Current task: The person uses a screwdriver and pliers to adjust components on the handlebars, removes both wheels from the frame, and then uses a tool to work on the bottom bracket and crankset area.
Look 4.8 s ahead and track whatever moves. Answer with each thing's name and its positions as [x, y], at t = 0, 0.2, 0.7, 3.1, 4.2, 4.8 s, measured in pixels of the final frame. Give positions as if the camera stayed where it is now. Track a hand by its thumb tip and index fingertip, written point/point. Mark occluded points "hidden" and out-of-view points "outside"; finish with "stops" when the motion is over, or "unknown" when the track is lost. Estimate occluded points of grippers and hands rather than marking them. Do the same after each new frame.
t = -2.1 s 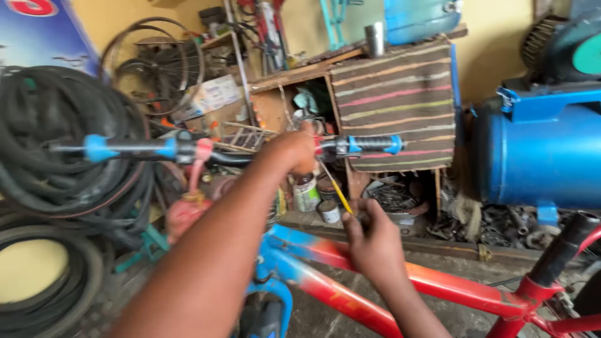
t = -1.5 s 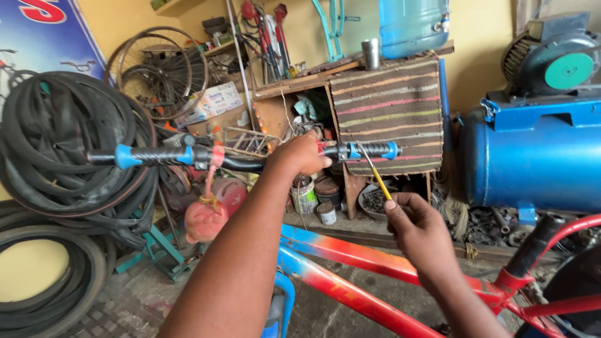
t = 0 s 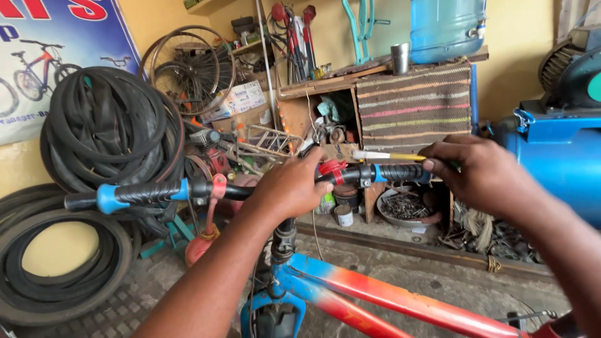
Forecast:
screwdriver with green handle and yellow shaft: [409, 157] [400, 162] [410, 163] hidden [400, 120] [397, 124]
red-handled pliers: hidden hidden hidden outside [472, 69] [467, 73]
red and blue bicycle: [343, 282] [344, 282] [360, 292] hidden [345, 264] [332, 266]
left hand: [328, 188]/[317, 162] [333, 187]/[330, 161] [378, 164]/[378, 156] unknown
right hand: [424, 164]/[426, 155] [418, 164]/[416, 153] [427, 160]/[423, 152] outside [438, 84]/[449, 83] [436, 91]/[442, 88]

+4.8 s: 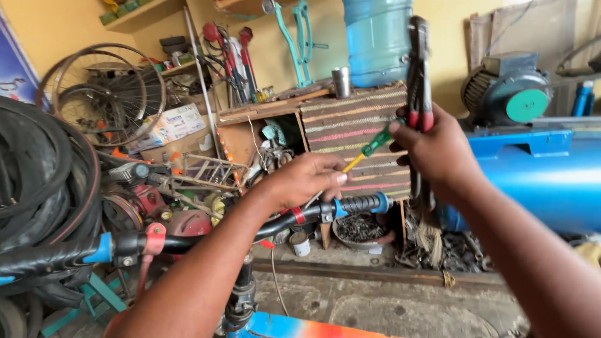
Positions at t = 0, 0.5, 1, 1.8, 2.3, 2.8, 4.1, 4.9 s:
screwdriver with green handle and yellow shaft: [357, 161] [359, 158] [358, 166] [355, 161] [353, 168] [353, 168] [399, 221] [397, 223]
red-handled pliers: [420, 108] [508, 119] [437, 158] [466, 143] [438, 157] [480, 130] [403, 152] [395, 152]
small red plastic clamp: [298, 215] [298, 215] [298, 215] [298, 215] [298, 215] [298, 215] [292, 219] [316, 284]
left hand: [345, 179]/[350, 181] [347, 177]/[352, 179] [344, 181]/[348, 183] [343, 182]/[343, 188] [340, 185]/[336, 192] [338, 185]/[338, 189] [303, 197]/[302, 201] [296, 189]/[255, 194]
right hand: [392, 126]/[397, 122] [484, 118]/[488, 120] [429, 163]/[430, 157] [453, 145]/[453, 143] [425, 174]/[429, 169] [445, 148]/[446, 144] [380, 165]/[376, 159] [375, 169]/[371, 163]

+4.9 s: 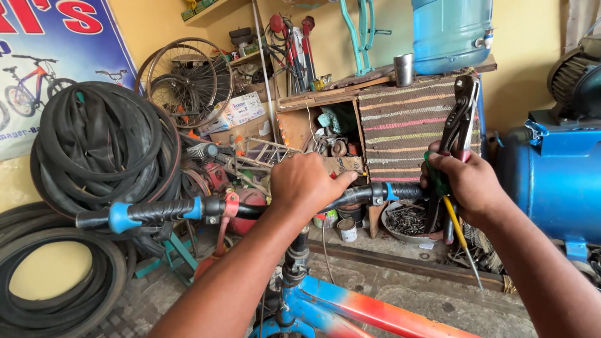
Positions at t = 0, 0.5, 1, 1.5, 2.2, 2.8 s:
screwdriver with green handle and yellow shaft: [452, 214] [450, 216] [446, 215] [436, 228] [412, 257] outside
red-handled pliers: [457, 143] [457, 142] [471, 137] [462, 146] [407, 205] outside
red and blue bicycle: [347, 302] [348, 303] [362, 303] [357, 315] [358, 300] [371, 288]
small red plastic clamp: [371, 249] [394, 306] stops
left hand: [352, 171]/[313, 173] [364, 179]/[344, 146] [231, 238]/[231, 199] [225, 243]/[238, 194] [249, 215]/[238, 201] [267, 201]/[255, 192]
right hand: [434, 159]/[429, 153] [432, 158]/[429, 151] [439, 159]/[440, 150] [431, 170]/[434, 160] [388, 221]/[392, 204] outside

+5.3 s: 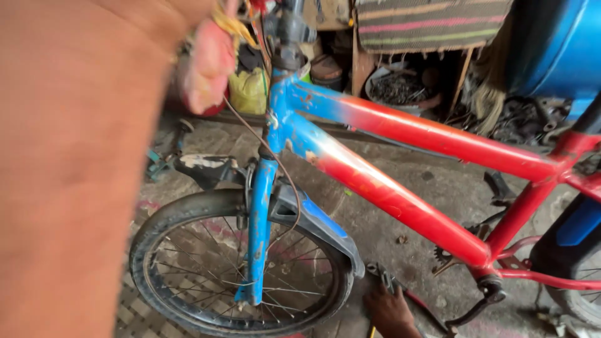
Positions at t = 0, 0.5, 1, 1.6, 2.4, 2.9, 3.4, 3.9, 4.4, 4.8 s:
screwdriver with green handle and yellow shaft: [372, 331] [408, 308] [463, 273] hidden hidden hidden hidden hidden hidden hidden
right hand: [372, 310]/[368, 299] [384, 310]/[380, 304] [502, 276]/[499, 270] unknown

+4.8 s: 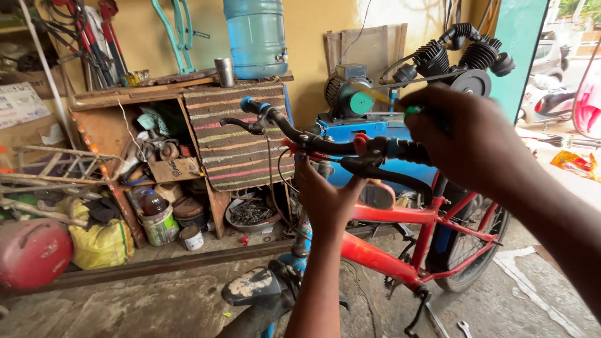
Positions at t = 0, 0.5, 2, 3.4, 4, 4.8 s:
screwdriver with green handle and yellow shaft: [387, 100] [366, 211] [357, 190] [359, 192] [358, 193] [364, 186]
red and blue bicycle: [385, 230] [354, 239] [364, 240] [356, 238] [360, 236] [366, 240]
left hand: [369, 169]/[307, 146] [325, 174]/[314, 158] [325, 174]/[308, 159] [325, 173]/[312, 160] [325, 175]/[309, 160] [327, 175]/[314, 160]
right hand: [404, 118]/[405, 110] [384, 232]/[384, 215] [382, 196]/[383, 195] [368, 202]/[375, 185] [379, 197]/[385, 199] [381, 199]/[385, 180]

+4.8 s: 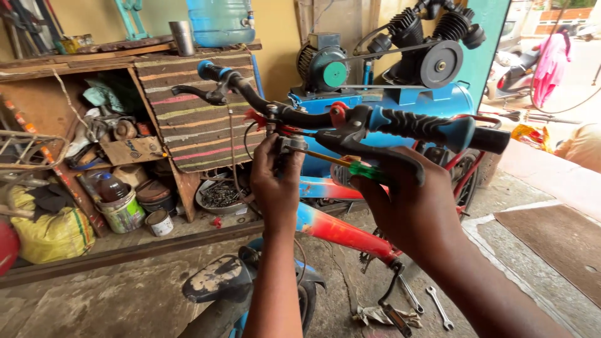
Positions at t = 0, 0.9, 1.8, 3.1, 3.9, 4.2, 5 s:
screwdriver with green handle and yellow shaft: [338, 162] [335, 158] [338, 161] [335, 163] [335, 154] [332, 158] [318, 142]
red and blue bicycle: [343, 221] [334, 217] [332, 219] [330, 215] stops
left hand: [297, 151]/[281, 135] [289, 150]/[275, 133] [267, 149]/[282, 143] [274, 146]/[279, 146] [271, 147]/[278, 143] [271, 148]/[276, 143] [265, 146]/[269, 144]
right hand: [358, 177]/[362, 154] [378, 169]/[382, 158] [377, 177]/[374, 159] [374, 179]/[372, 159] [363, 169]/[363, 152] [369, 168]/[376, 162] [351, 141]/[372, 123]

